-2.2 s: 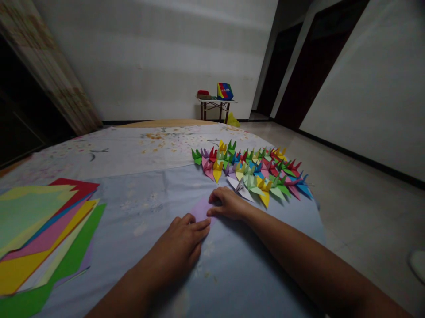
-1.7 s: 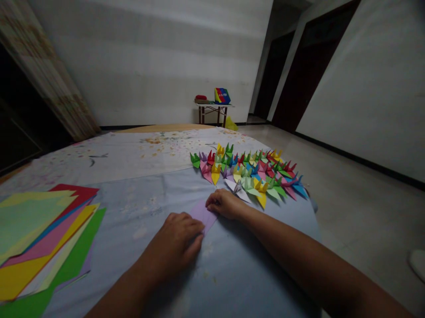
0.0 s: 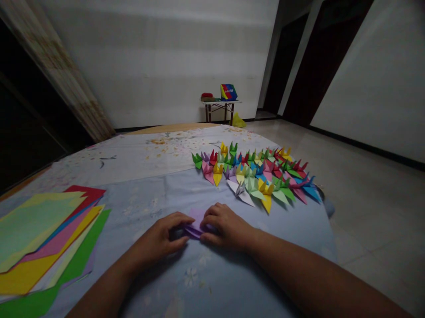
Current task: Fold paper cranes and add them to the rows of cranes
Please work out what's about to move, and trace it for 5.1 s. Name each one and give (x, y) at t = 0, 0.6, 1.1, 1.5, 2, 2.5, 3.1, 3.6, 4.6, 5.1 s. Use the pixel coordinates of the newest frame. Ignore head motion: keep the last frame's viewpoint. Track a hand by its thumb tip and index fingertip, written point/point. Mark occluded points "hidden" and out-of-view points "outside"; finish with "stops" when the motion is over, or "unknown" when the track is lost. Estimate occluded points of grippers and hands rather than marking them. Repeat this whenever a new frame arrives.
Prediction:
folded purple origami paper: (195, 226) (198, 226) (197, 223) (200, 221) (200, 223) (201, 219) stops
left hand: (188, 237)/(196, 226) (194, 221)/(198, 222) (192, 221)/(191, 215) (194, 226)/(200, 219) (194, 221)/(195, 219) (201, 230)/(199, 221) (201, 232)/(199, 221) (201, 231)/(201, 221) (202, 232)/(201, 220) (202, 234)/(201, 220)
right hand: (203, 241)/(201, 231) (203, 245)/(204, 232) (204, 248)/(198, 235) (205, 248)/(198, 233) (206, 244)/(199, 224) (210, 234)/(204, 233) (207, 239)/(204, 230) (209, 239)/(204, 230) (209, 238)/(205, 228) (214, 236)/(206, 231)

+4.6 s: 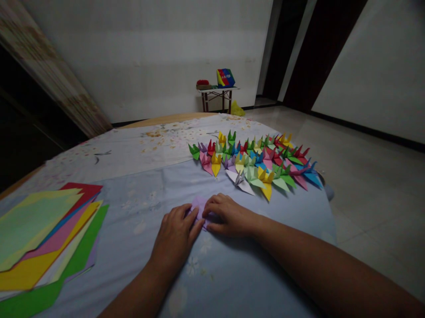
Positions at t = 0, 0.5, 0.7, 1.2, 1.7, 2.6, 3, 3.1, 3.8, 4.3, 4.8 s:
right hand: (209, 228)/(204, 219) (213, 226)/(206, 222) (215, 224)/(206, 221) (217, 221)/(203, 219) (217, 222)/(202, 220) (215, 223)/(203, 224) (214, 224)/(203, 223) (214, 223)/(202, 222) (204, 208)/(201, 204) stops

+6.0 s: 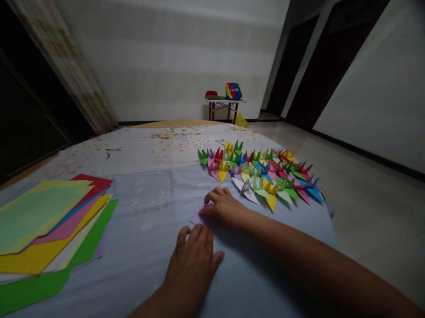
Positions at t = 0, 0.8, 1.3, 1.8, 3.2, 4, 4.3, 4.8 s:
left hand: (219, 252)/(214, 235) (222, 246)/(216, 235) (219, 244)/(219, 232) (206, 224)/(210, 219) (206, 212)/(204, 207) (208, 213)/(205, 207) (207, 213)/(205, 207) (208, 217)/(206, 211)
right hand: (206, 218)/(202, 217) (211, 207)/(206, 202) (212, 205)/(213, 198) (211, 211)/(212, 203) (208, 208)/(206, 198) (207, 207)/(205, 199) (207, 208)/(203, 200) (209, 211)/(209, 210)

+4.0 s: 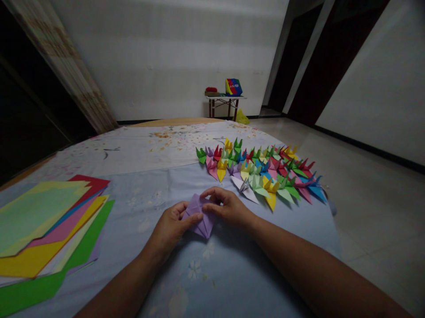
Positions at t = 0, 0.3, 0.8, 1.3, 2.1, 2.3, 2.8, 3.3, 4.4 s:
folded purple origami paper: (200, 216) (200, 216) (201, 219) (201, 220) (197, 213) (194, 208) (192, 205) stops
left hand: (204, 215)/(202, 208) (203, 215)/(201, 208) (205, 218)/(203, 212) (206, 220)/(204, 212) (201, 212)/(198, 203) (198, 207)/(194, 199) (195, 204)/(192, 197) stops
right hand: (203, 208)/(201, 200) (203, 209)/(200, 201) (205, 212)/(206, 211) (206, 211)/(205, 212) (201, 208)/(203, 200) (200, 213)/(201, 218) (197, 219)/(200, 226) (196, 221)/(202, 225) (197, 216)/(205, 220)

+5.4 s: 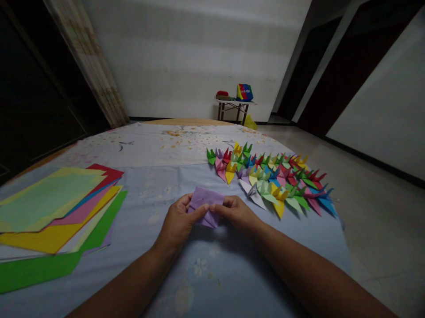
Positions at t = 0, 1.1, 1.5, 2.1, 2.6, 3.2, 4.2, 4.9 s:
folded purple origami paper: (207, 207) (208, 213) (209, 213) (209, 200) (212, 197) (212, 197) (211, 197) (211, 210)
left hand: (211, 205)/(206, 196) (215, 212)/(212, 201) (214, 211)/(209, 200) (214, 208)/(212, 200) (217, 212)/(216, 208) (218, 214)/(216, 210) (217, 210)/(217, 205) (209, 203)/(206, 196)
right hand: (210, 209)/(215, 215) (215, 201)/(221, 208) (214, 201)/(219, 208) (221, 192)/(219, 197) (224, 190)/(221, 195) (224, 190)/(221, 194) (215, 201)/(217, 198) (215, 202)/(216, 203)

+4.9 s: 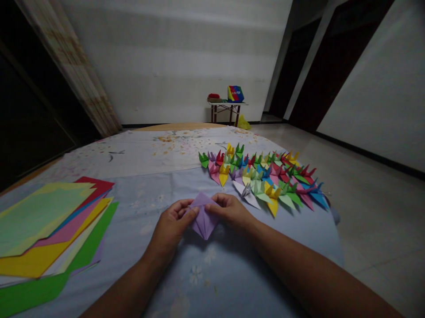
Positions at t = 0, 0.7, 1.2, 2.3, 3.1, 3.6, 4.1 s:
folded purple origami paper: (204, 216) (202, 219) (203, 224) (204, 228) (207, 225) stops
left hand: (201, 208)/(199, 201) (201, 210)/(199, 209) (202, 213)/(198, 209) (204, 214)/(201, 212) (203, 211)/(204, 210) (205, 212)/(204, 210) (203, 211)/(204, 216)

